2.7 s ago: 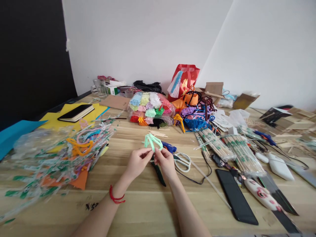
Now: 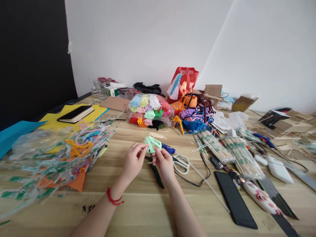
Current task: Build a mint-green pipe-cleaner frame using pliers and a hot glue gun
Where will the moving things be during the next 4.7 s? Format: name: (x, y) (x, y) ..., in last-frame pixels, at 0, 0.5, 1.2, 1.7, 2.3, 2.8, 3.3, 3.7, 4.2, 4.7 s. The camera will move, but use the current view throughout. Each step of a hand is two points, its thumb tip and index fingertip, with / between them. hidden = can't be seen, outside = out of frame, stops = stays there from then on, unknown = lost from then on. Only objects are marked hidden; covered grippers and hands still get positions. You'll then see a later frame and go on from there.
mint-green pipe-cleaner frame: (153, 144) (153, 144) (153, 147) (152, 146) (147, 151) (139, 149) (145, 148) (150, 154) (153, 154) (153, 154)
left hand: (146, 149)/(149, 148) (150, 155)/(154, 150) (150, 155)/(153, 151) (148, 153)/(152, 149) (142, 149)/(144, 146) (133, 142)/(133, 141) (140, 144)/(140, 143) (147, 148)/(146, 147) (145, 146)/(147, 148) (145, 148)/(148, 149)
right hand: (157, 149)/(154, 154) (157, 148)/(154, 154) (157, 149)/(155, 155) (157, 148)/(155, 154) (154, 150)/(149, 154) (150, 153)/(145, 160) (149, 153)/(145, 151) (151, 152)/(150, 151) (154, 151)/(153, 154) (155, 151)/(155, 153)

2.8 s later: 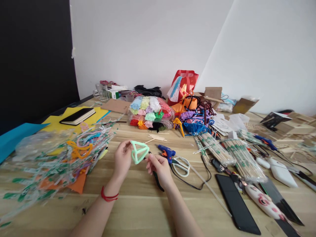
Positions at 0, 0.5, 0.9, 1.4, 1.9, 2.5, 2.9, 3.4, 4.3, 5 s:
mint-green pipe-cleaner frame: (139, 151) (145, 150) (150, 156) (153, 156) (153, 156) (156, 156) (156, 156) (158, 154) (156, 155) (155, 156)
left hand: (133, 144)/(133, 143) (141, 146)/(140, 145) (147, 150)/(146, 149) (145, 148)/(147, 150) (145, 150)/(148, 151) (146, 153)/(150, 150) (148, 151)/(151, 151) (146, 149)/(149, 149) (145, 149)/(143, 148) (144, 147)/(142, 149)
right hand: (150, 155)/(145, 162) (149, 155)/(145, 153) (151, 154)/(150, 153) (154, 153)/(153, 156) (155, 153)/(155, 155) (158, 152)/(158, 155) (159, 153)/(158, 156) (161, 151)/(161, 154) (158, 152)/(158, 157) (156, 153)/(156, 157)

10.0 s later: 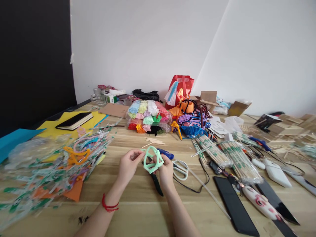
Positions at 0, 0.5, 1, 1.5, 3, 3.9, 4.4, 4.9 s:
mint-green pipe-cleaner frame: (153, 160) (153, 160) (153, 160) (153, 160) (153, 161) (153, 160) (159, 153) (165, 153)
left hand: (144, 154)/(143, 154) (144, 155)/(140, 156) (143, 152)/(141, 152) (143, 153)/(141, 154) (146, 153)/(147, 156) (142, 151)/(143, 152) (140, 151)/(139, 161) (144, 155)/(146, 154)

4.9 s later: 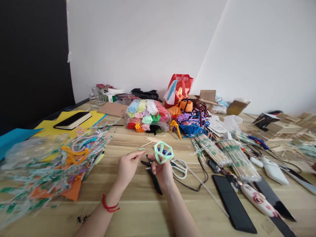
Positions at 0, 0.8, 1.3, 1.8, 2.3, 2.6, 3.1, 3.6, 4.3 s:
mint-green pipe-cleaner frame: (163, 152) (164, 152) (164, 152) (165, 152) (164, 152) (164, 153) (164, 152) (164, 152) (156, 157)
left hand: (142, 154)/(145, 153) (142, 153)/(144, 155) (145, 156)/(148, 157) (145, 156)/(147, 155) (142, 156)/(145, 162) (145, 157)/(146, 163) (143, 155)/(146, 154) (143, 154)/(147, 151) (147, 156)/(147, 156)
right hand: (158, 153)/(154, 155) (159, 154)/(156, 155) (159, 153)/(156, 155) (160, 153)/(157, 155) (159, 154)/(157, 155) (159, 154)/(156, 155) (159, 153)/(156, 156) (159, 153)/(156, 155) (151, 157)/(146, 160)

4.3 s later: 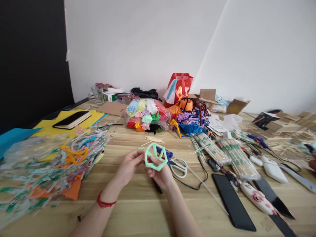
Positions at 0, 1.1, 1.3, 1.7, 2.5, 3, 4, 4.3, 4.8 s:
mint-green pipe-cleaner frame: (156, 157) (147, 165) (147, 165) (148, 163) (148, 163) (151, 159) (168, 150) (166, 150) (162, 151)
right hand: (151, 156)/(146, 159) (146, 162)/(147, 163) (146, 162)/(147, 163) (146, 160)/(146, 161) (147, 161)/(148, 163) (149, 157)/(146, 160) (160, 151)/(157, 155) (158, 152)/(155, 155) (157, 151)/(153, 156)

